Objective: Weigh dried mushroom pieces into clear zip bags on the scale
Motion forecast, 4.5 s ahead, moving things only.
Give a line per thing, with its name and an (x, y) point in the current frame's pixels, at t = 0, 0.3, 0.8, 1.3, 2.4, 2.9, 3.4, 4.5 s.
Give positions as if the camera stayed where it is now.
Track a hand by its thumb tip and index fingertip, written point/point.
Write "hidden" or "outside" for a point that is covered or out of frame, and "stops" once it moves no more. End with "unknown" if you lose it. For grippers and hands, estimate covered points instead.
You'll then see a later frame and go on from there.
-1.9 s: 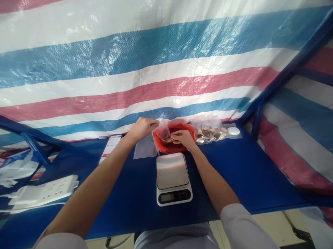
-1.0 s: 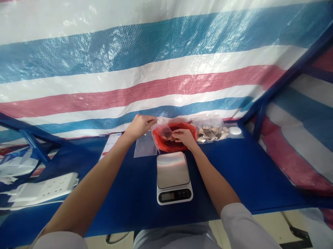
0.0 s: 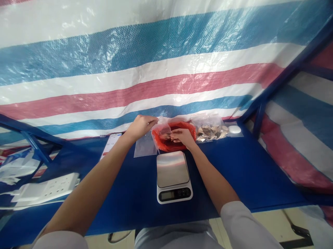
clear zip bag: (163, 130) (162, 127) (163, 126) (164, 124) (164, 139) (171, 143) (159, 149) (150, 154)
left hand: (157, 121)/(157, 125) (156, 119)/(156, 123) (157, 119)/(157, 121) (154, 119)/(154, 120) (153, 155)/(151, 149) (142, 146)/(152, 145) (160, 146)/(161, 148) (141, 139)/(142, 140)
right hand: (169, 135)/(171, 133) (170, 134)/(172, 133) (172, 132)/(172, 131) (175, 130)/(175, 129) (176, 131)/(176, 130) (171, 133)/(170, 133) (163, 137)/(163, 137) (160, 161)/(161, 155)

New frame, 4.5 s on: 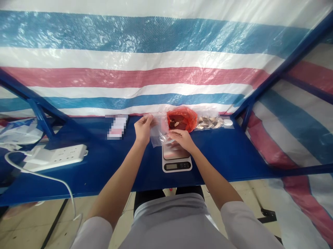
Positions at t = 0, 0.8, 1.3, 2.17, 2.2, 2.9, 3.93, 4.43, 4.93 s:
clear zip bag: (160, 129) (160, 128) (160, 128) (161, 127) (161, 128) (159, 126) (150, 129) (151, 127) (152, 128)
left hand: (154, 114)/(153, 117) (153, 112)/(153, 114) (150, 112)/(151, 113) (151, 118)/(154, 119) (151, 118)/(154, 119) (149, 115)/(149, 116) (148, 117)/(147, 118) (144, 120)/(143, 118) (154, 138)/(156, 134)
right hand: (168, 135)/(167, 132) (169, 135)/(168, 135) (168, 133)/(167, 137) (169, 133)/(173, 135) (169, 133)/(173, 135) (171, 134)/(172, 133) (152, 116)/(151, 116) (154, 117)/(153, 120) (150, 115)/(147, 115)

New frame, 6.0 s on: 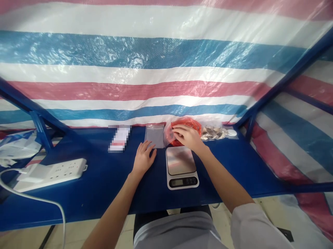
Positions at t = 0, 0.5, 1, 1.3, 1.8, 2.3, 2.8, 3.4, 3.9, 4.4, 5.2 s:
clear zip bag with mushroom pieces: (209, 131) (209, 131) (209, 131) (209, 131) (208, 132) (212, 129) (185, 134) (171, 136) (159, 149) (160, 150) (162, 150)
left hand: (155, 149)/(156, 145) (161, 147)/(161, 141) (165, 147)/(164, 140) (165, 147)/(164, 141) (165, 147)/(164, 141) (165, 147)/(164, 141) (164, 143)/(164, 139) (166, 135)/(159, 132) (162, 142)/(160, 135) (164, 141)/(163, 137) (168, 137)/(166, 143)
right hand: (176, 133)/(171, 133) (207, 138)/(204, 135) (203, 136)/(202, 129) (206, 135)/(202, 131) (209, 132)/(207, 130) (219, 128)/(219, 125) (196, 134)/(195, 130) (184, 139)/(183, 135) (170, 138)/(168, 133) (169, 140)/(167, 139) (169, 143)/(167, 141)

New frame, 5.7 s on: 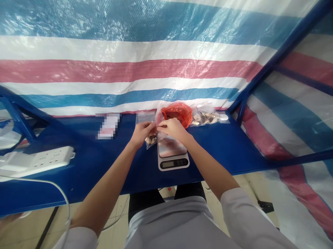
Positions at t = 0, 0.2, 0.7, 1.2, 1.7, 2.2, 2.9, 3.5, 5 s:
clear zip bag with mushroom pieces: (152, 136) (152, 136) (152, 137) (151, 137) (152, 135) (153, 133) (152, 127) (154, 117) (168, 108)
left hand: (158, 123)/(156, 128) (159, 125)/(157, 128) (158, 127)/(156, 130) (158, 126)/(156, 129) (149, 131)/(145, 132) (153, 124)/(150, 130) (155, 136)/(156, 119) (155, 123)/(152, 118) (166, 106)/(169, 99)
right hand: (158, 127)/(160, 132) (158, 126)/(162, 133) (161, 125)/(161, 130) (158, 127)/(162, 133) (165, 127)/(164, 130) (163, 124)/(164, 129) (158, 118)/(156, 121) (173, 102)/(171, 103) (176, 109)/(175, 111)

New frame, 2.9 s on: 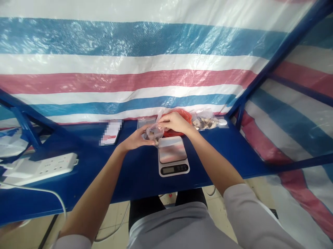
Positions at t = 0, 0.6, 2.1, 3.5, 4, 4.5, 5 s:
clear zip bag with mushroom pieces: (153, 133) (155, 124) (169, 115) stops
left hand: (157, 143)/(157, 126) (156, 130)/(153, 124) (167, 113)/(169, 106) (169, 107)/(168, 110) (164, 112)/(164, 114) (166, 107)/(167, 110) (167, 111)/(166, 114)
right hand: (158, 125)/(157, 127) (173, 110)/(171, 110) (176, 115)/(175, 117) (177, 119)/(176, 121) stops

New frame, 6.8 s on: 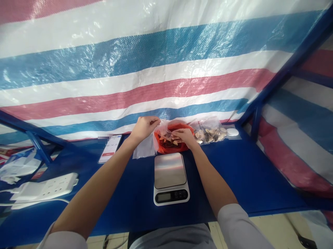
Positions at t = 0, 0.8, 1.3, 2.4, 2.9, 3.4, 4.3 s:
clear zip bag with mushroom pieces: (165, 129) (164, 128) (163, 129) (157, 141) (148, 150) (148, 146) (143, 143)
left hand: (159, 121)/(158, 126) (159, 122)/(158, 126) (158, 122)/(158, 127) (143, 143)/(145, 142) (135, 149)/(137, 148) (140, 153)/(139, 152) (146, 157)/(148, 151)
right hand: (172, 133)/(172, 134) (170, 132)/(171, 134) (172, 133)/(172, 134) (169, 134)/(171, 133) (161, 145)/(162, 140) (160, 141)/(162, 136) (146, 128)/(144, 130)

